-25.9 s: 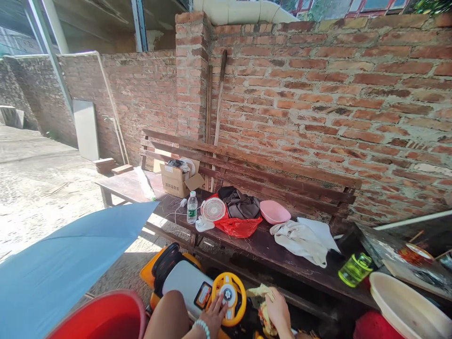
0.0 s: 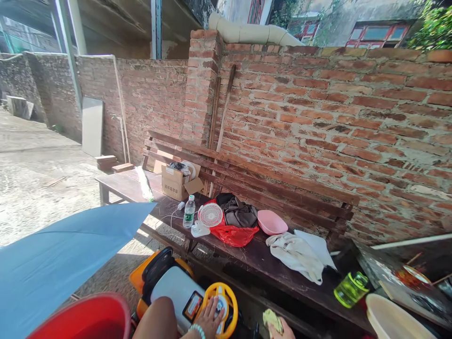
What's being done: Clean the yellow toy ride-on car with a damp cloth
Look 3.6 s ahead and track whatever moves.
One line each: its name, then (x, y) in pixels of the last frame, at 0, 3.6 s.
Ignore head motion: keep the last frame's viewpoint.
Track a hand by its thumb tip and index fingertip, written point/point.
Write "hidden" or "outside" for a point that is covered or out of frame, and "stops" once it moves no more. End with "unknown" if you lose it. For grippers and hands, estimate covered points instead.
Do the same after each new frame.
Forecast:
left hand: (219, 335)/(223, 310) outside/(209, 335)

